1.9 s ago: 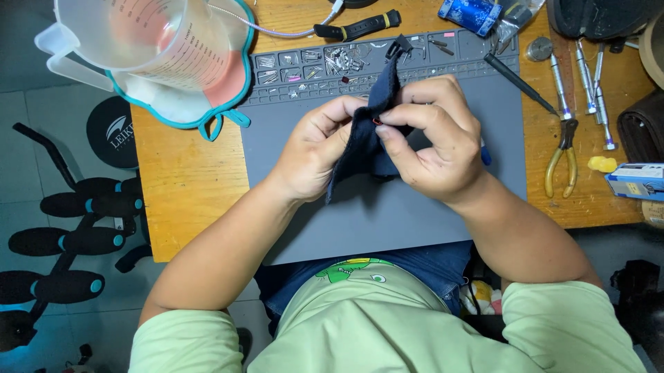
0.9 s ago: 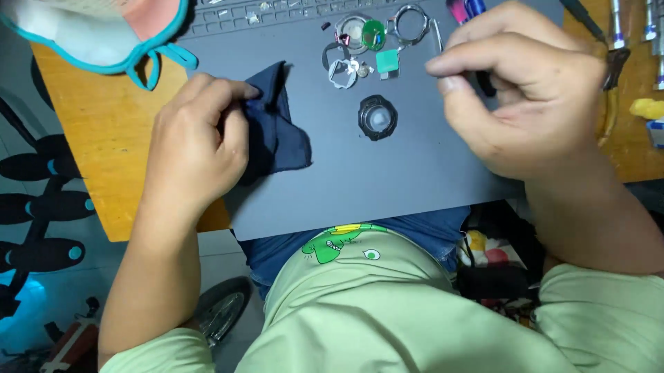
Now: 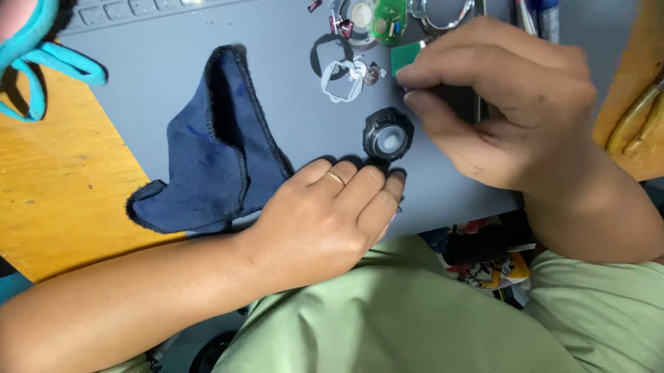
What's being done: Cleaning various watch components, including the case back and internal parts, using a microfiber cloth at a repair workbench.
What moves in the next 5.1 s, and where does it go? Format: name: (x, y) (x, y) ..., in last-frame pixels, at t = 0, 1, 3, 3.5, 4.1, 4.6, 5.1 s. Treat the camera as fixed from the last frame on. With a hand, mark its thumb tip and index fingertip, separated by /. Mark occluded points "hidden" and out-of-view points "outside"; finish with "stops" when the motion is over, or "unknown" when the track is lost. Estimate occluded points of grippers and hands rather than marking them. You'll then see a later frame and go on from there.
dark blue microfiber cloth: (216, 150) (216, 150) (242, 188) (239, 222) (271, 235) (304, 275) (294, 240)
left hand: (392, 195)/(396, 177) (359, 176)/(396, 140) (214, 122)/(156, 96) (196, 166)/(184, 194) (188, 230)/(286, 179) (292, 268)/(309, 220) (268, 223)/(233, 194)
right hand: (409, 79)/(411, 77) (399, 102)/(393, 103) outside outside (308, 301)/(286, 285) (315, 354)/(347, 298) (328, 286)/(295, 228)

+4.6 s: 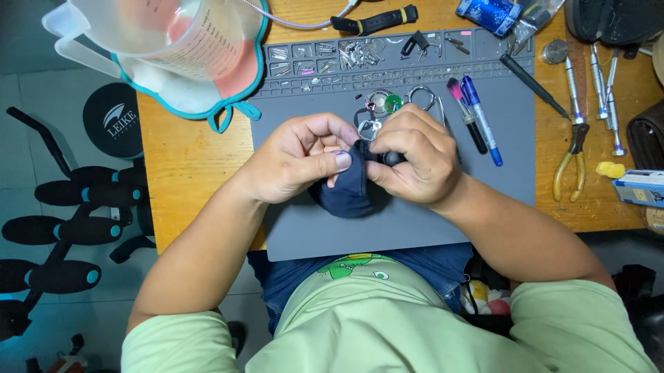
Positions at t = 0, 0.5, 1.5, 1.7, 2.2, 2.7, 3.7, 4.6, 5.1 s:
dark blue microfiber cloth: (348, 184) (346, 162) (350, 158) (348, 159) (349, 174) (349, 169) (349, 164) (362, 165) (363, 162)
left hand: (346, 161)/(355, 142) (342, 132)/(334, 117) (346, 128)/(341, 144) (349, 130)/(344, 140) (359, 150)/(337, 146) (353, 139)/(343, 146) (355, 142)/(352, 141) (345, 134)/(350, 147) (341, 127)/(347, 149)
right hand: (356, 163)/(369, 149) (362, 147)/(353, 127) (365, 139)/(362, 135) (367, 140)/(362, 136) (366, 140)/(358, 138) (368, 135)/(361, 133) (368, 131)/(362, 128) (380, 127)/(375, 124) (379, 125)/(375, 123)

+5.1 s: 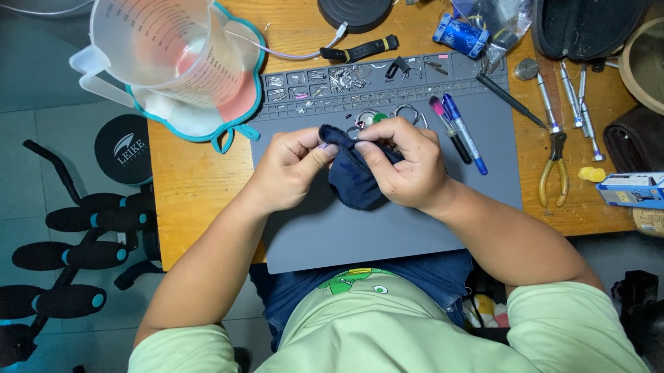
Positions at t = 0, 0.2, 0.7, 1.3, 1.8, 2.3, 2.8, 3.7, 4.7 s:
left hand: (331, 141)/(337, 161) (336, 144)/(335, 158) (341, 145)/(337, 157) (333, 137)/(344, 140) (337, 152)/(334, 155) (339, 152)/(336, 155) (338, 149)/(342, 152) (334, 155)/(342, 155) (337, 152)/(346, 155)
right hand: (363, 137)/(360, 136) (360, 140)/(357, 139) (359, 146)/(354, 145) (353, 154)/(352, 152) (353, 152)/(343, 146) (355, 150)/(344, 149) (357, 147)/(346, 152) (352, 150)/(343, 154) (365, 142)/(352, 161)

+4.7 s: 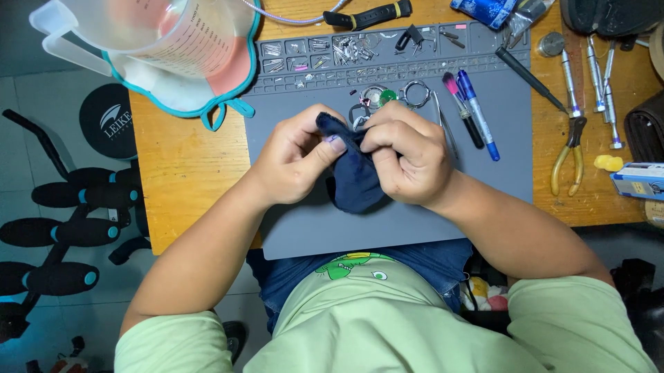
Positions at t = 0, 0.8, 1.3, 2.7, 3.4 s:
dark blue microfiber cloth: (355, 171) (354, 140) (347, 141) (344, 147) (288, 164)
left hand: (342, 135)/(351, 139) (334, 122)/(348, 119) (334, 125)/(340, 87) (330, 114)/(336, 102) (360, 137)/(359, 113)
right hand: (374, 125)/(359, 146) (358, 128)/(356, 116) (356, 122)/(344, 111) (355, 120)/(350, 125) (404, 163)/(405, 162)

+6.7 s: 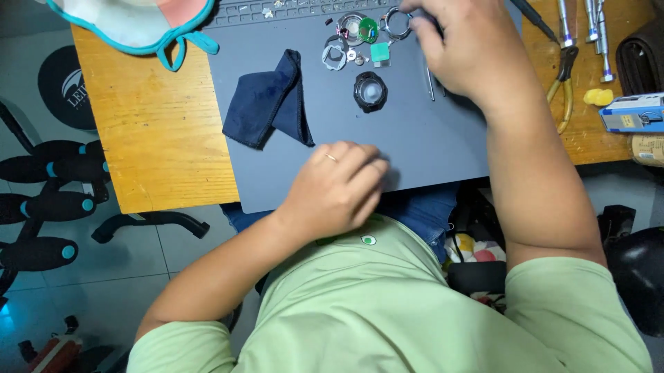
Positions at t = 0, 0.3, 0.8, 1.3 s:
silver metal watch bezel ring: (398, 22) (393, 21) (412, 26) (358, 49)
left hand: (378, 185)/(382, 165) (317, 157)/(318, 144) (348, 70)/(353, 34) (353, 69)/(372, 36)
right hand: (416, 19)/(407, 6) (403, 34)/(399, 26) (420, 16)/(410, 10) (437, 50)/(455, 2)

